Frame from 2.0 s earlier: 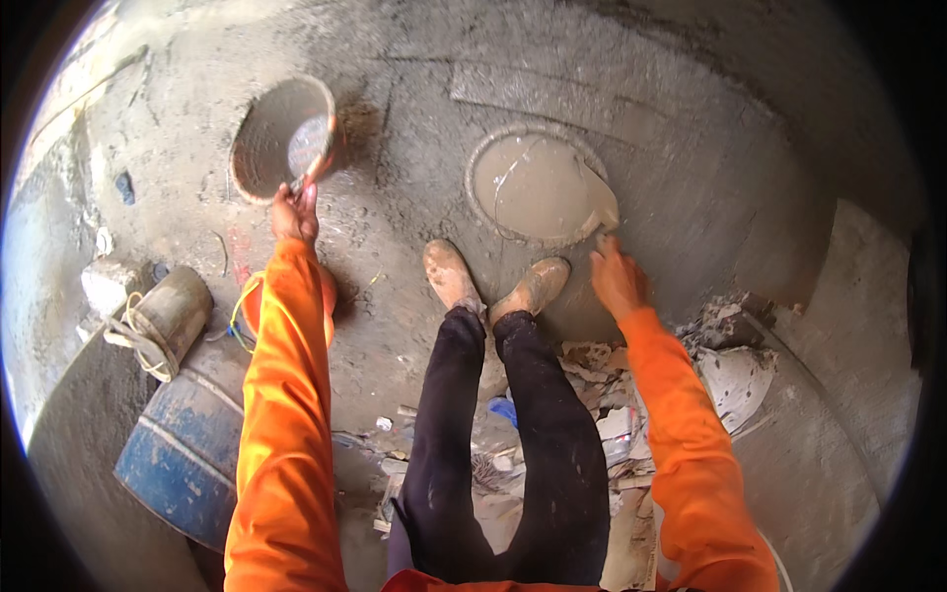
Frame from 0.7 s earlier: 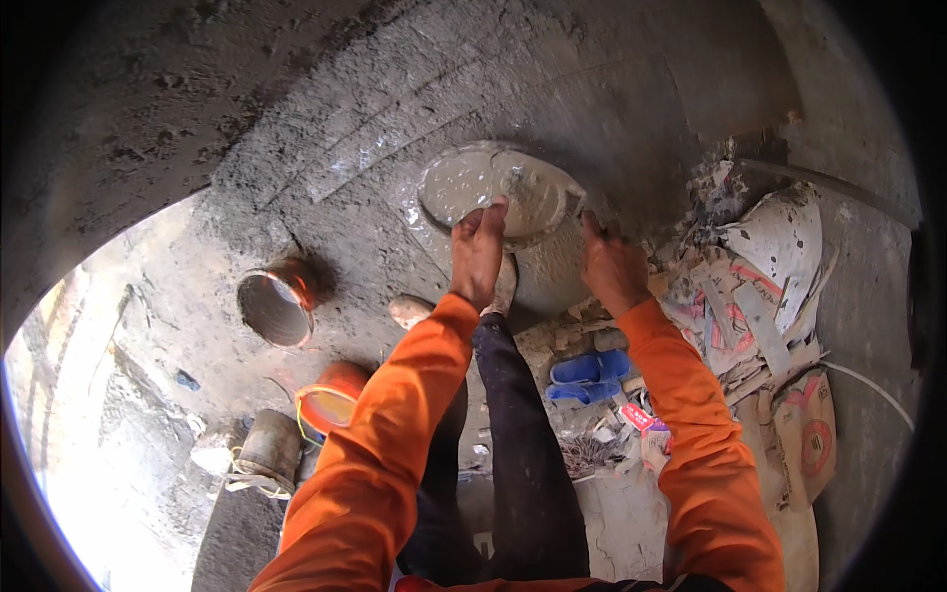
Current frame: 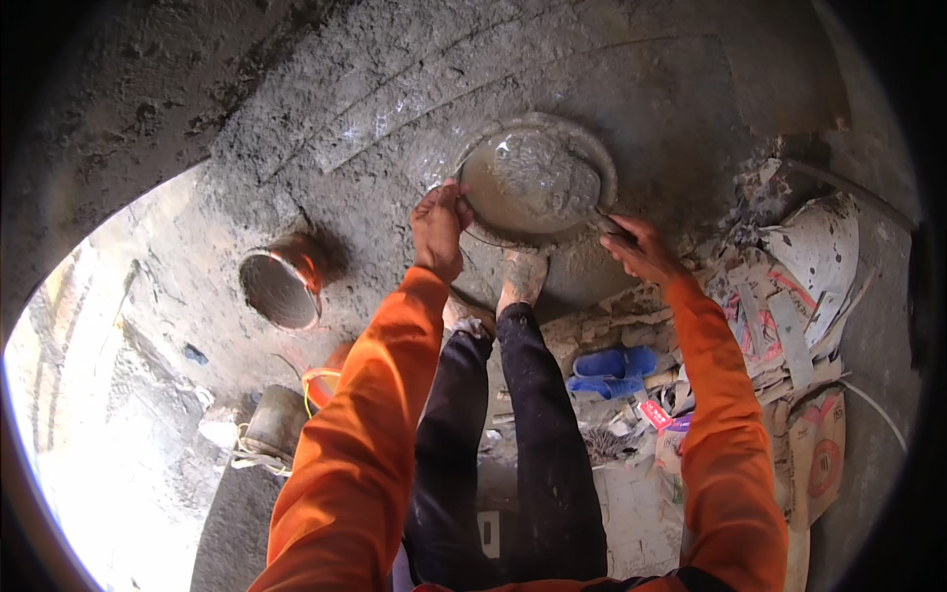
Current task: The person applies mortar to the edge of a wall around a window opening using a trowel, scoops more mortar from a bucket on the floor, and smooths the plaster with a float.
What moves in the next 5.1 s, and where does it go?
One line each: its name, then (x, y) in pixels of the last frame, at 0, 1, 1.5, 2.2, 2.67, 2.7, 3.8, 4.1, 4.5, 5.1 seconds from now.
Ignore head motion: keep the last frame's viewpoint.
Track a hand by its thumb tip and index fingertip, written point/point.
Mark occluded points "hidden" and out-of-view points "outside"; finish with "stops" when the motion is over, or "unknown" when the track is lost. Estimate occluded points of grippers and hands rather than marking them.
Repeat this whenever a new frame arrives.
steel trowel with wooden handle: (580, 200) (609, 191) (566, 202) hidden hidden hidden (687, 377) (612, 187) (547, 191) (583, 213)
gray mortar-coated bucket: (533, 181) (545, 174) (530, 166) (548, 168) (548, 168) (548, 168) (548, 168) (548, 168) (531, 174) (539, 181)
left hand: (449, 181)/(466, 188) (466, 167)/(475, 174) (441, 145)/(449, 148) (171, 364)/(172, 347) (188, 386)/(190, 373) (189, 385)/(192, 372) (333, 452)/(323, 434) (402, 293)/(387, 272) (477, 190)/(478, 182) (384, 273)/(388, 260)
right hand: (604, 241)/(601, 229) (600, 231)/(605, 224) (584, 253)/(585, 256) unknown

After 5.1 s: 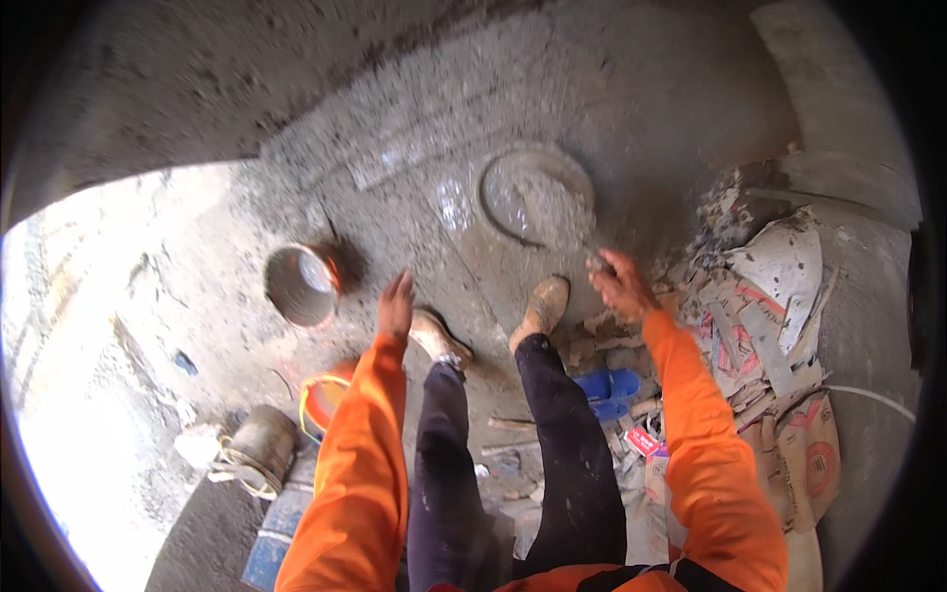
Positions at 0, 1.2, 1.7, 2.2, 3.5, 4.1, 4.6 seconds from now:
steel trowel with wooden handle: (567, 225) hidden hidden (646, 452) (560, 224) (816, 280) hidden
left hand: (403, 278)/(403, 274) (104, 341)/(117, 327) (305, 448)/(314, 442) (306, 479)/(310, 477) (481, 184)/(484, 190) (314, 328)/(321, 320) (194, 373)/(194, 362)

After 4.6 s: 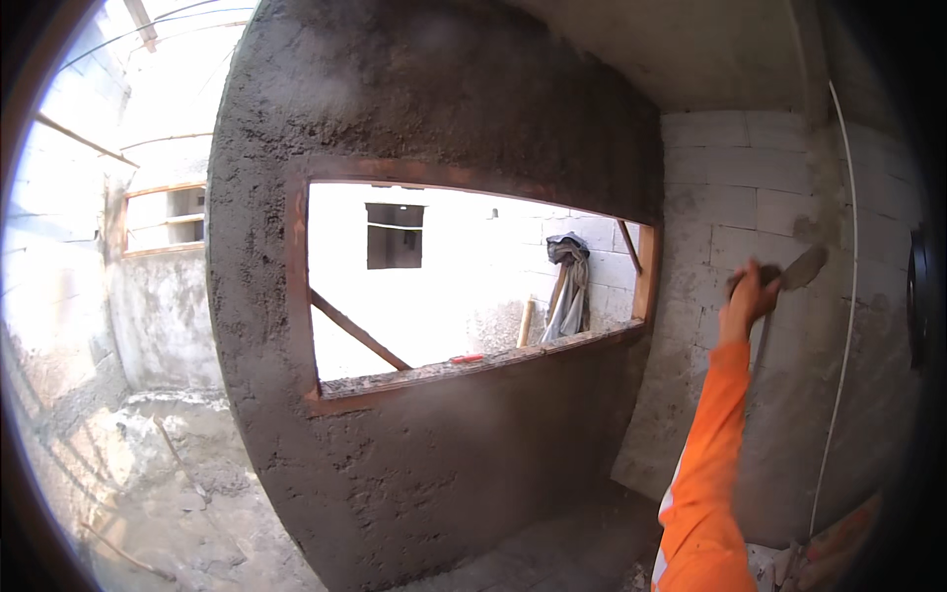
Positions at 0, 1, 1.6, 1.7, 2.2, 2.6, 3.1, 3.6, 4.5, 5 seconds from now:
steel trowel with wooden handle: (793, 274) (365, 383) outside outside outside outside outside outside (496, 567) (503, 574)
gray mortar-coated bucket: outside outside outside outside outside outside outside outside (466, 589) (462, 571)
right hand: (758, 260)/(773, 261) (427, 424)/(393, 391) outside outside outside outside outside outside (532, 582)/(530, 578) (534, 582)/(535, 584)

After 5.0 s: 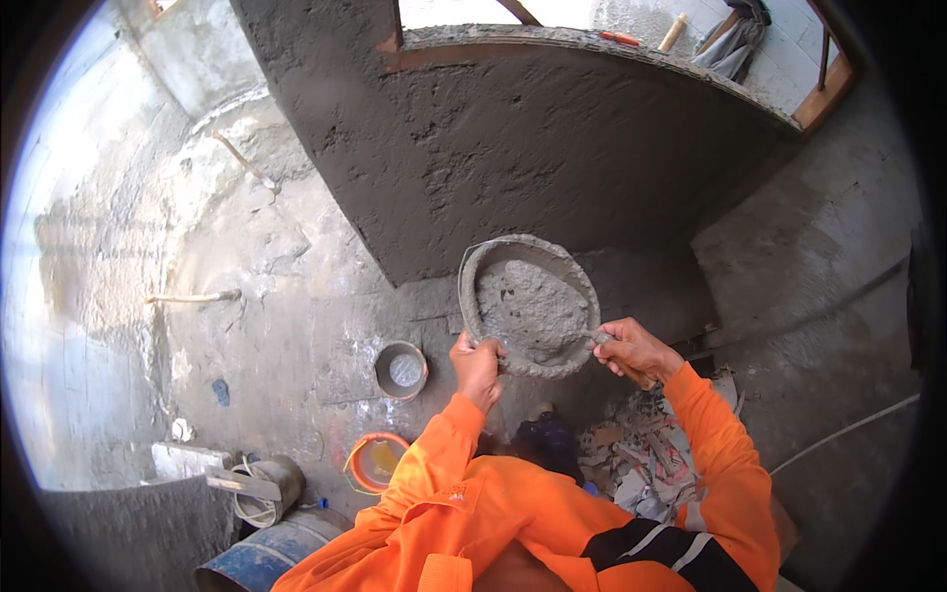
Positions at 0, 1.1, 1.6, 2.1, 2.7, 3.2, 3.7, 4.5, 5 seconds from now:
steel trowel with wooden handle: (570, 323) hidden (519, 250) (557, 243) hidden (485, 147) (477, 364) hidden outside
gray mortar-coated bucket: (530, 305) (502, 237) (465, 247) (479, 273) (458, 240) (416, 245) (444, 318) (439, 276) (391, 270)
left hand: (499, 343)/(495, 327) (460, 273)/(452, 260) (453, 289)/(449, 270) (449, 310)/(447, 294) (425, 270)/(425, 260) (404, 290)/(398, 274) (427, 350)/(427, 332) (405, 299)/(403, 283) (366, 308)/(360, 297)

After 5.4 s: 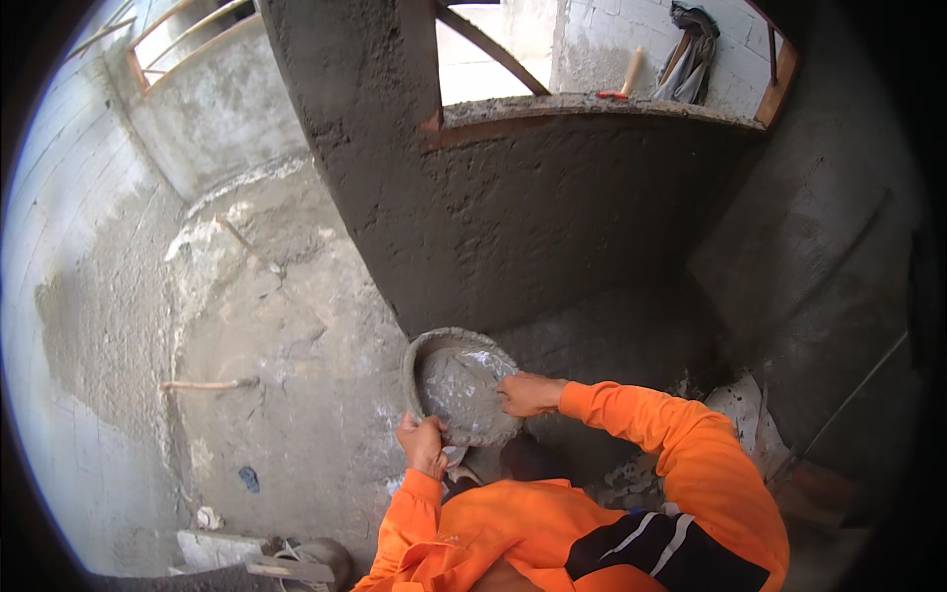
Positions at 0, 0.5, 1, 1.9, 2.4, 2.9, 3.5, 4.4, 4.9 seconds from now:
steel trowel with wooden handle: (491, 385) (514, 409) (559, 363) (553, 390) (567, 426) (565, 417) (571, 412) (575, 413) (550, 407)
gray mortar-coated bucket: (463, 386) (493, 410) (535, 398) (554, 412) (548, 417) (550, 418) (555, 417) (552, 411) (552, 424)
left hand: (439, 422)/(430, 410) (471, 444)/(465, 425) (520, 431)/(511, 419) (552, 432)/(546, 428) (532, 433)/(533, 439) (532, 433)/(534, 437) (539, 437)/(540, 439) (539, 425)/(538, 428) (536, 445)/(541, 441)
right hand: (511, 405)/(512, 401) (561, 435)/(554, 424) (590, 378)/(585, 370) (578, 390)/(572, 386) (579, 427)/(577, 427) (579, 410)/(573, 405) (596, 407)/(593, 401) (585, 405)/(580, 402) (571, 385)/(565, 384)

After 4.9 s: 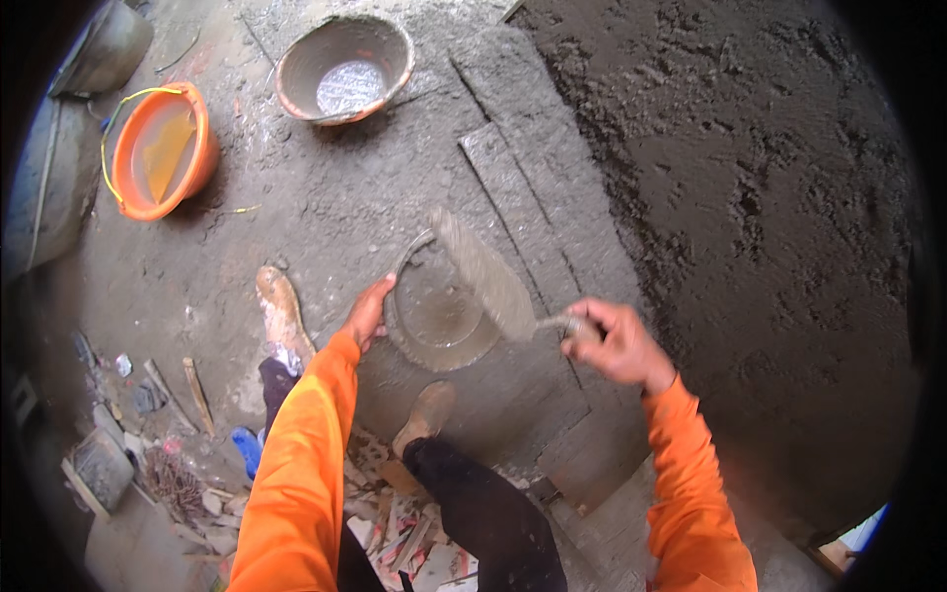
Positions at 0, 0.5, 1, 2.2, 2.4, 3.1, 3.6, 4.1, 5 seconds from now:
steel trowel with wooden handle: (500, 293) (546, 301) (488, 311) (483, 345) (581, 269) (461, 313) (465, 301) (522, 302) (481, 138)
gray mortar-coated bucket: (444, 300) (462, 299) (448, 296) (446, 303) (449, 304) (453, 295) (439, 314) (446, 312) (325, 298)
left hand: (393, 278)/(403, 284) (425, 278)/(420, 275) (394, 271)/(401, 277) (382, 292)/(384, 302) (386, 298)/(383, 298) (414, 302)/(415, 281) (406, 324)/(396, 301) (407, 313)/(397, 293) (264, 355)/(264, 323)
right hand: (570, 338)/(566, 321) (602, 338)/(601, 323) (528, 362)/(535, 343) (542, 393)/(549, 368) (669, 307)/(661, 299) (467, 349)/(471, 343) (566, 339)/(566, 321) (583, 339)/(581, 323) (606, 187)/(593, 180)

